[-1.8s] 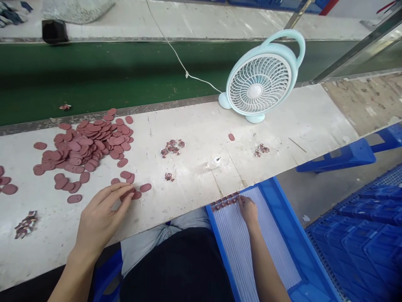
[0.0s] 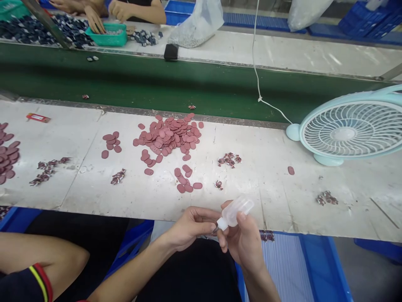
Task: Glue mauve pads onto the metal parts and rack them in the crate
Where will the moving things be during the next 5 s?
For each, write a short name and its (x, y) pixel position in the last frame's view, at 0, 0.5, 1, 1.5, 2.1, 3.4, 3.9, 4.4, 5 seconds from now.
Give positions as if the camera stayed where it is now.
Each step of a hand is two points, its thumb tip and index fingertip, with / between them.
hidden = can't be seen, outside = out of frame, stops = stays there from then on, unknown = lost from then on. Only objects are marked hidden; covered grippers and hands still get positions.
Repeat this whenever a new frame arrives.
clear glue bottle: (237, 211) (240, 214) (264, 230) (262, 235) (267, 239) (249, 181) stops
mauve oval pad: (214, 228) (218, 233) (218, 220) (218, 220) (218, 220) (198, 195) (192, 194) (209, 210) (216, 216)
small metal clasp part: (192, 107) (192, 107) (192, 107) (192, 107) (192, 107) (192, 107) (203, 157) (215, 209) (220, 212)
left hand: (220, 227)/(226, 226) (224, 233)/(223, 235) (215, 224)/(220, 212) (217, 226)/(221, 212) (216, 225)/(220, 212) (193, 196)/(197, 190) (189, 196)/(192, 189) (207, 217)/(209, 206) (215, 222)/(214, 222)
right hand: (241, 211)/(224, 208) (240, 213)/(227, 207) (246, 223)/(249, 214) (238, 226)/(248, 215) (248, 230)/(251, 216) (252, 112)/(253, 114) (257, 116)/(257, 117) (218, 216)/(218, 211) (221, 221)/(221, 216)

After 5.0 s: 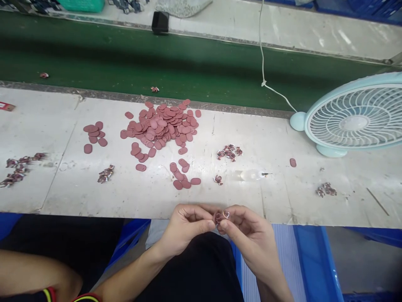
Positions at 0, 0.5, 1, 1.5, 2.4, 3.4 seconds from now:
mauve oval pad: (218, 218) (219, 219) (220, 220) (222, 221) (225, 223) (301, 236)
small metal clasp part: (223, 216) (225, 217) (225, 220) (228, 219) (231, 223) (314, 242)
left hand: (216, 225)/(215, 225) (217, 228)/(219, 226) (218, 229)/(218, 227) (220, 231)/(220, 228) (222, 233)/(222, 230) (176, 172)/(179, 168)
right hand: (223, 223)/(222, 218) (224, 225)/(225, 219) (226, 226)/(225, 220) (227, 228)/(228, 222) (230, 230)/(231, 225) (307, 241)/(310, 241)

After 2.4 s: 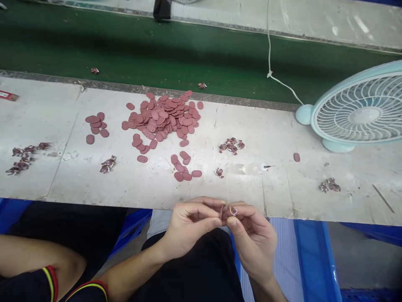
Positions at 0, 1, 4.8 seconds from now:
mauve oval pad: (225, 212) (301, 229) hidden
small metal clasp part: (231, 211) (310, 234) hidden
left hand: (222, 222)/(222, 219) (176, 163)/(180, 160) unknown
right hand: (229, 219)/(231, 215) (307, 234)/(310, 235) (117, 67)/(122, 67)

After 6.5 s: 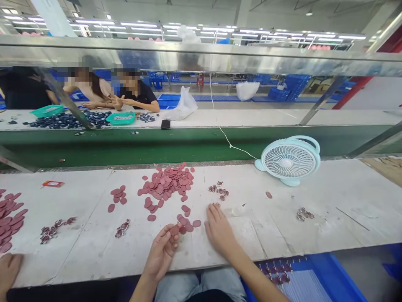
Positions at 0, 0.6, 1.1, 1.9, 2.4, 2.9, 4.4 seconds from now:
clear glue bottle: (237, 211) (243, 216) (260, 253) (263, 252) (261, 247) (261, 233) (254, 211)
mauve oval pad: (182, 230) (205, 240) (217, 242) (217, 240) (217, 241) (217, 242) (213, 244)
small metal clasp part: hidden (216, 230) (216, 230) (216, 230) (216, 230) (216, 230) (216, 239)
left hand: (172, 232)/(172, 225) (203, 234)/(205, 229) (212, 235)/(215, 229) (211, 234)/(215, 227) (210, 234)/(214, 228) (210, 236)/(213, 228) (210, 237)/(210, 231)
right hand: (206, 223)/(204, 209) (245, 204)/(236, 203) (231, 230)/(231, 221) (230, 227)/(232, 221) (233, 227)/(232, 221) (246, 221)/(240, 216) (216, 239)/(214, 234)

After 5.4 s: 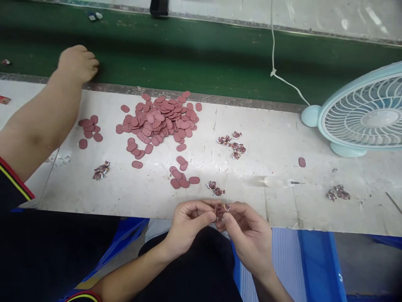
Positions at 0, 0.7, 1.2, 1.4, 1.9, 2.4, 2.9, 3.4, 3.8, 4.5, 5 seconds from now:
clear glue bottle: (277, 181) (277, 181) (277, 181) (277, 181) (277, 181) (281, 188) (268, 238) (271, 240) (274, 242) (285, 205) (274, 189)
mauve oval pad: (219, 211) (310, 247) (287, 231) (285, 230) (274, 229) stops
small metal clasp part: (224, 209) (311, 251) (289, 232) (288, 231) (274, 229) stops
mauve oval pad: (194, 180) (198, 179) (198, 189) (193, 188) (181, 196) (210, 214) (215, 217) (215, 217) (215, 218) (212, 214) (193, 203)
left hand: (215, 215)/(217, 217) (196, 188)/(203, 180) (197, 193)/(200, 184) (195, 190)/(196, 180) (182, 195)/(183, 186) (206, 213)/(212, 205) (211, 219)/(217, 208) (212, 220)/(218, 208) (211, 219)/(217, 208) (209, 217)/(214, 206) (189, 203)/(194, 194)
right hand: (224, 217)/(225, 212) (315, 241)/(314, 242) (285, 223)/(287, 223) (284, 222)/(285, 223) (342, 238)/(318, 229) (293, 184)/(274, 181) (251, 229)/(259, 216) unknown

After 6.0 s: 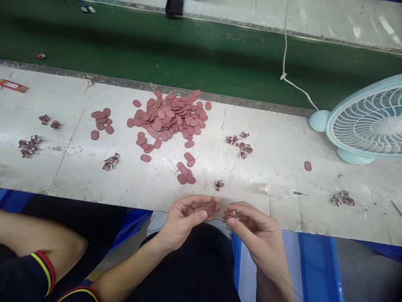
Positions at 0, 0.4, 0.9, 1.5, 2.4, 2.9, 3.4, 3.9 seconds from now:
clear glue bottle: (278, 190) (278, 190) (278, 190) (278, 190) (278, 190) (278, 190) (278, 190) (289, 202)
mauve oval pad: (210, 208) (216, 213) (217, 212) (228, 213) (316, 258) (306, 242) (311, 238) hidden
small metal clasp part: (230, 215) (222, 213) (222, 210) (234, 208) (303, 250) (301, 241) (311, 238) hidden
mauve oval pad: hidden hidden hidden hidden (194, 164) (199, 180) (190, 192) (217, 210)
left hand: (208, 212)/(211, 200) (211, 220)/(211, 211) (213, 216)/(214, 218) (216, 212)/(219, 205) (199, 160)/(193, 156) (196, 178)/(201, 170) (191, 190)/(193, 182) (215, 211)/(222, 202)
right hand: (230, 219)/(229, 207) (223, 222)/(219, 210) (222, 220)/(219, 211) (231, 212)/(228, 204) (289, 242)/(287, 243) (285, 231)/(284, 231) unknown

